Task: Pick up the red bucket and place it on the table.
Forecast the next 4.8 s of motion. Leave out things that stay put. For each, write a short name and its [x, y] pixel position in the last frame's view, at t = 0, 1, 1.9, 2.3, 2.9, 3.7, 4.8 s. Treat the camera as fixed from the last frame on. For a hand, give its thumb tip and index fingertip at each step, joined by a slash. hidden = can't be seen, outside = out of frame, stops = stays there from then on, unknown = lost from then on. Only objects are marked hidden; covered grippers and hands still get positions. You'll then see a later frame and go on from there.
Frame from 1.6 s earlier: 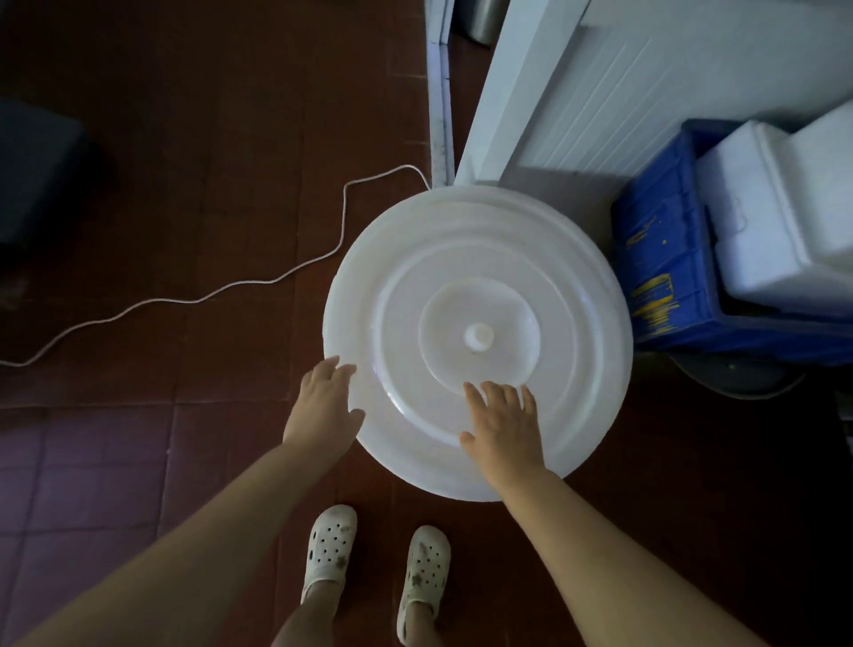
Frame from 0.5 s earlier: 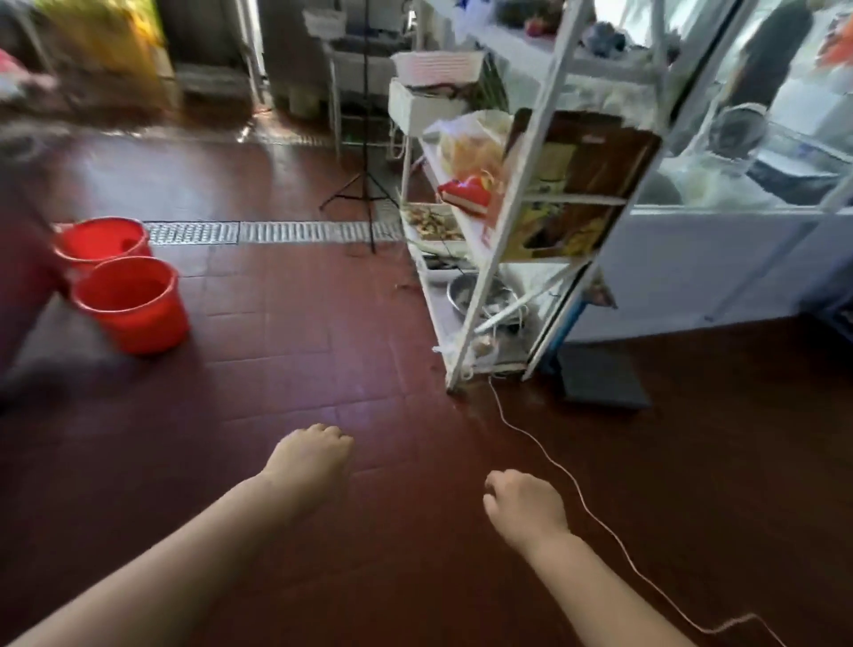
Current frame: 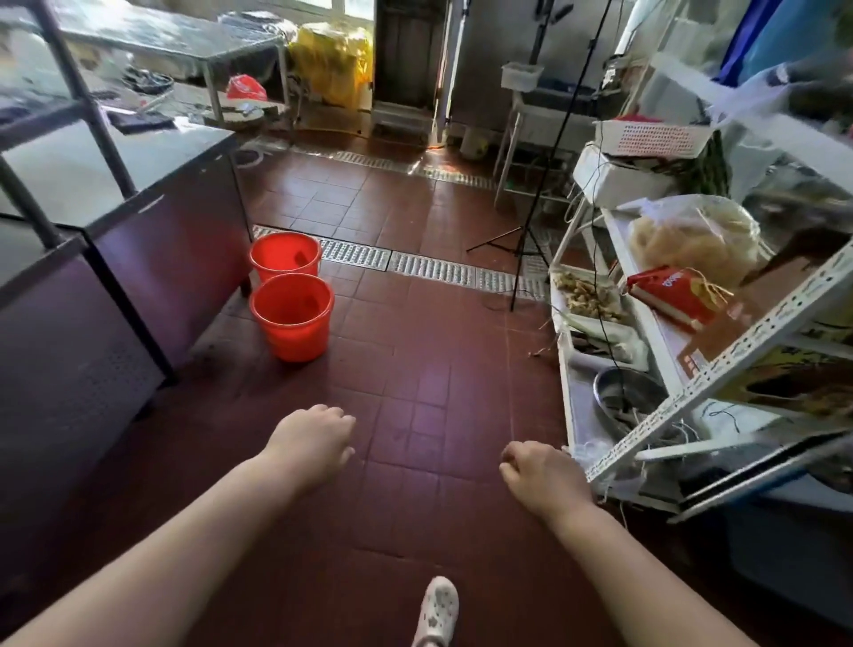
red bucket with wire handle: [285, 257] [285, 257] [285, 257] [285, 257] [285, 257] [281, 260] [264, 158]
left hand: [357, 441]/[352, 422] [348, 195]/[344, 196] [331, 141]/[326, 145] [289, 137]/[283, 141] [276, 159]/[274, 165] [306, 247]/[309, 254] [307, 145]/[310, 151]
right hand: [502, 458]/[501, 457] [420, 174]/[420, 180] [371, 117]/[373, 122] [323, 107]/[325, 112] [266, 136]/[267, 141] [274, 227]/[264, 229] [264, 119]/[246, 115]

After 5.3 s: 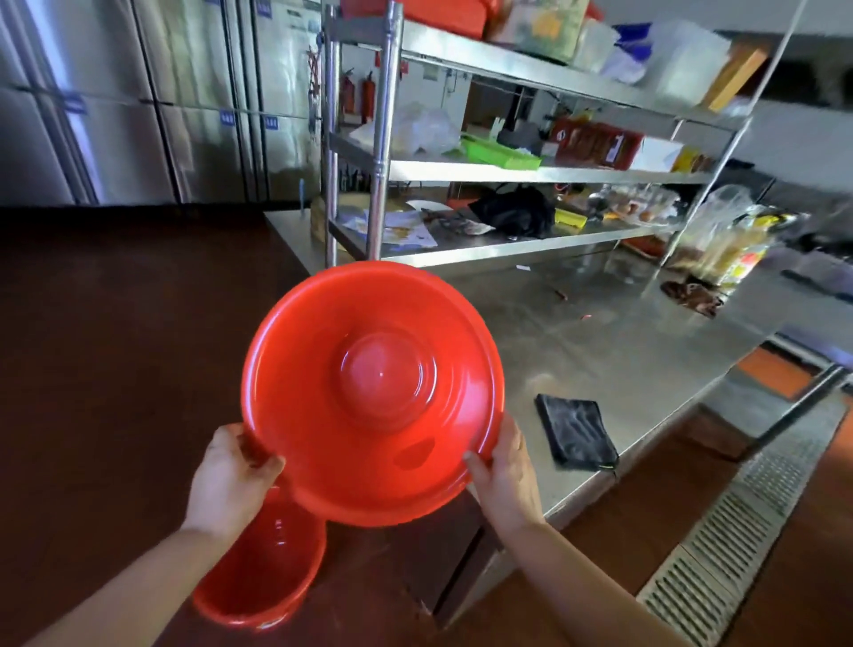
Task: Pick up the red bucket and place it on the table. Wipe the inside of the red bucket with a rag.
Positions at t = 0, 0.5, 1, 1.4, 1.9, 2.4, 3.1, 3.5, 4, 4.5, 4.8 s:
red bucket with wire handle: [375, 390] [491, 334] [489, 316] [502, 332] [507, 340] [508, 343] [508, 341] [505, 329] [510, 337] [497, 332] [495, 330]
dark rag: [576, 432] [576, 432] [576, 432] [574, 434] [585, 437] [523, 406] [474, 418] [477, 367] [476, 387] [455, 380] [458, 358]
left hand: [281, 459]/[252, 433] [435, 369]/[415, 349] [453, 354]/[433, 338] [461, 357]/[448, 343] [455, 356]/[463, 341] [444, 367]/[419, 346] [431, 378]/[431, 387] [439, 362]/[439, 370] [454, 396]/[448, 393] [425, 381]/[422, 378] [422, 368]/[411, 367]
right hand: [465, 454]/[500, 410] [561, 387]/[581, 363] [560, 388]/[562, 368] [553, 430]/[561, 418] [593, 427]/[592, 424] [532, 386]/[530, 376] [459, 410]/[461, 391] [460, 360]/[464, 346] [460, 380]/[461, 363] [440, 375]/[440, 357] [442, 353]/[443, 337]

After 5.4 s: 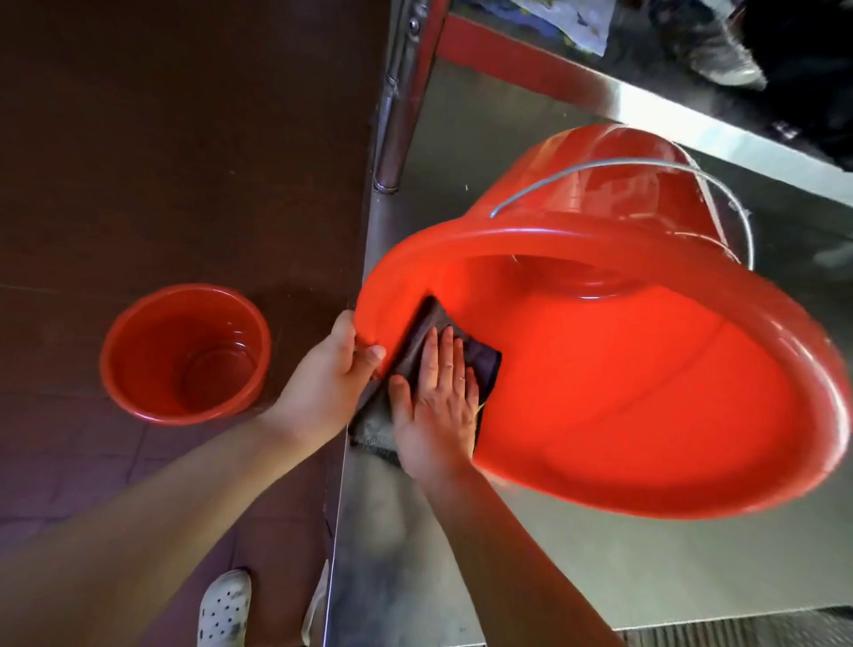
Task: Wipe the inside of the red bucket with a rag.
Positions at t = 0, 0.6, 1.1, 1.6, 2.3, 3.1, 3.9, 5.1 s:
red bucket with wire handle: [602, 327] [582, 320] [593, 324] [573, 304] [582, 311] [582, 328] [592, 334] [598, 360]
dark rag: [426, 384] [508, 304] [448, 366] [504, 296] [478, 311] [448, 358] [429, 382] [469, 348]
left hand: [379, 345]/[375, 328] [380, 363]/[380, 332] [367, 346]/[363, 330] [371, 356]/[374, 335] [368, 299]/[362, 288] [359, 333]/[349, 316] [381, 358]/[381, 338] [392, 302]/[382, 270]
right hand: [397, 377]/[432, 336] [477, 291]/[503, 268] [417, 356]/[448, 318] [468, 286]/[495, 261] [452, 300]/[477, 267] [411, 346]/[450, 310] [395, 384]/[435, 335] [442, 339]/[474, 301]

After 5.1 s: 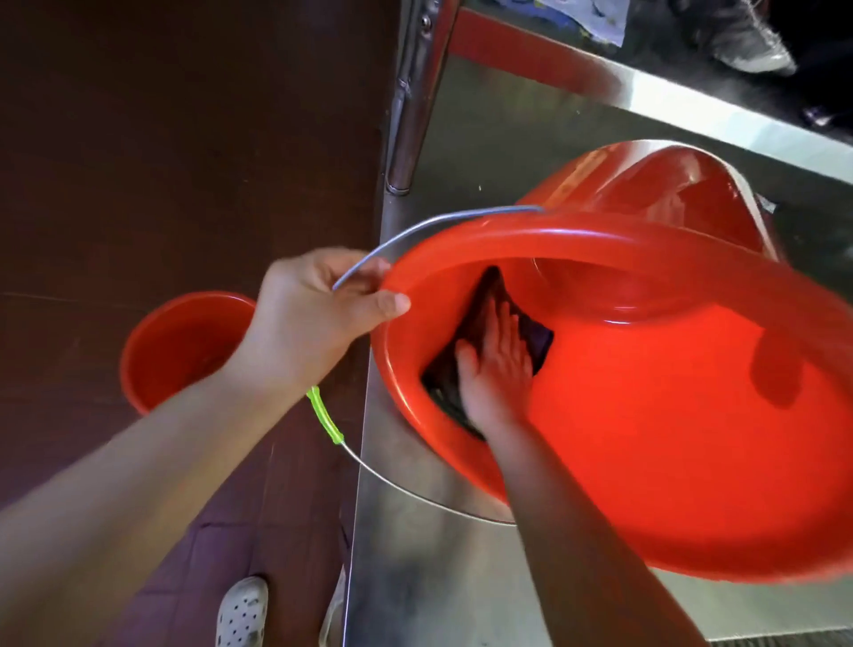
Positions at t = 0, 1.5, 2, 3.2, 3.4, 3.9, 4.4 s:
red bucket with wire handle: [629, 360] [631, 340] [626, 362] [617, 352] [602, 342] stops
dark rag: [486, 351] [533, 315] [441, 396] [466, 370] [504, 307] [456, 357] [504, 315]
left hand: [409, 302]/[398, 270] [424, 216]/[400, 174] [411, 343]/[372, 314] [399, 350]/[388, 354] [392, 293]/[383, 276] [392, 336]/[383, 292] [397, 302]/[388, 259]
right hand: [458, 341]/[490, 302] [508, 304]/[530, 275] [411, 404]/[442, 341] [438, 371]/[463, 321] [483, 294]/[507, 258] [426, 350]/[464, 309] [478, 310]/[504, 275]

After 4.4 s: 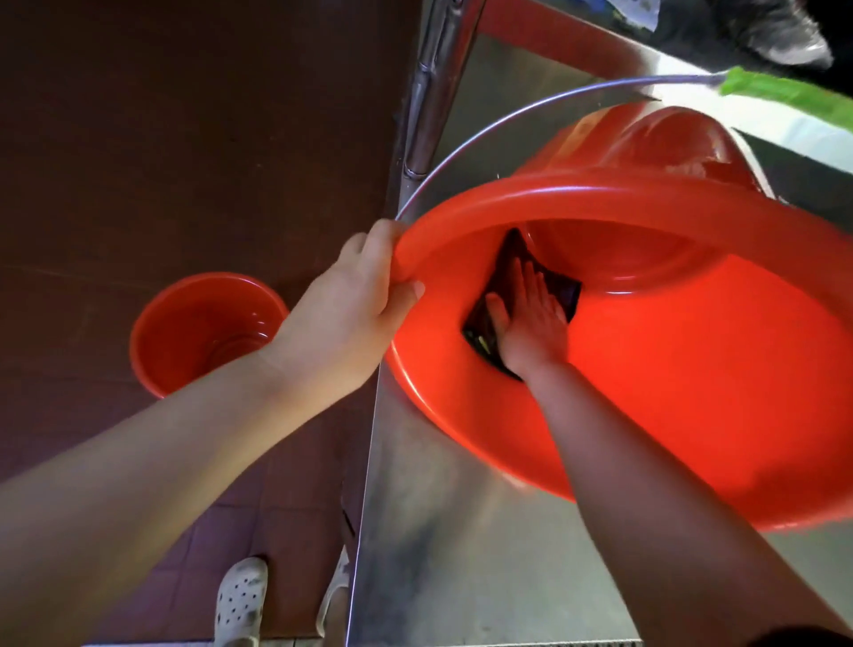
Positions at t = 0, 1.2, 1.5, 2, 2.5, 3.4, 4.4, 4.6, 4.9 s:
red bucket with wire handle: [633, 320] [623, 318] [619, 333] [614, 325] [626, 337] [624, 349] [636, 371] [648, 386] [629, 370]
dark rag: [520, 304] [538, 307] [469, 380] [527, 327] [474, 373] [508, 351] [514, 364] [464, 409] [516, 332]
left hand: [419, 279]/[414, 235] [419, 332]/[404, 305] [399, 350]/[389, 331] [418, 285]/[397, 270] [404, 372]/[394, 337] [397, 379]/[388, 345] [417, 393]/[419, 358] [422, 372]/[421, 338] [424, 282]/[418, 255]
right hand: [493, 298]/[520, 264] [504, 291]/[535, 265] [430, 380]/[469, 337] [494, 306]/[525, 277] [439, 371]/[474, 331] [467, 343]/[504, 310] [489, 343]/[522, 312] [436, 396]/[478, 350] [490, 326]/[521, 289]

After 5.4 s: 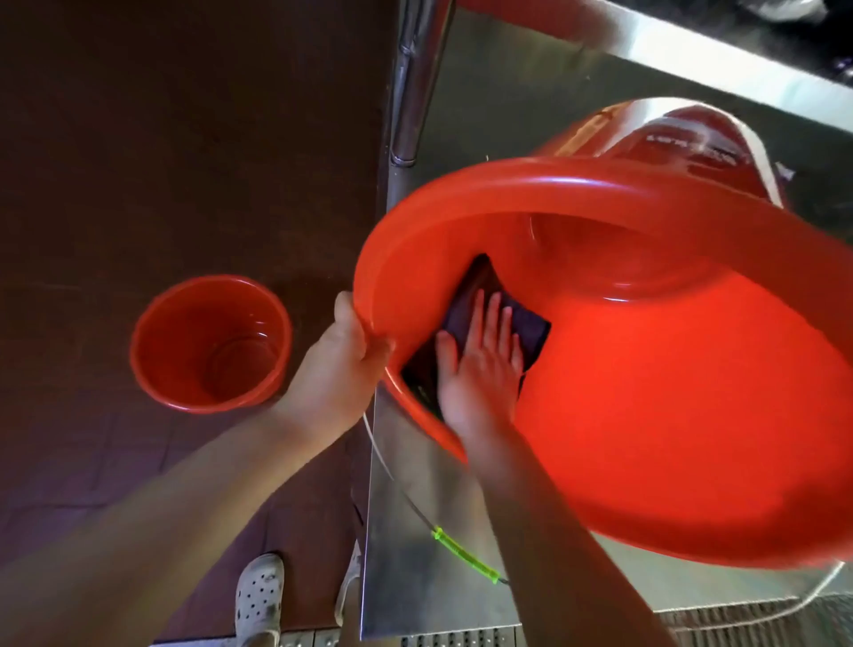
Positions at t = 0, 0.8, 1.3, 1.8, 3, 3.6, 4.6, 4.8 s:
red bucket with wire handle: [620, 334] [625, 329] [648, 329] [672, 367] [676, 365] [666, 349] [726, 466] [703, 461]
dark rag: [475, 340] [529, 314] [497, 377] [544, 369] [458, 400] [572, 329] [674, 461] [676, 446]
left hand: [393, 335]/[374, 311] [417, 295]/[408, 260] [405, 293]/[393, 265] [433, 385]/[420, 385] [418, 291]/[410, 271] [427, 291]/[414, 274] [417, 210]/[353, 265] [413, 185]/[365, 229]
right hand: [443, 335]/[480, 299] [504, 302]/[534, 275] [470, 381]/[487, 328] [516, 354]/[543, 318] [427, 410]/[462, 344] [536, 315]/[568, 295] [630, 462]/[623, 439] [625, 450]/[620, 434]

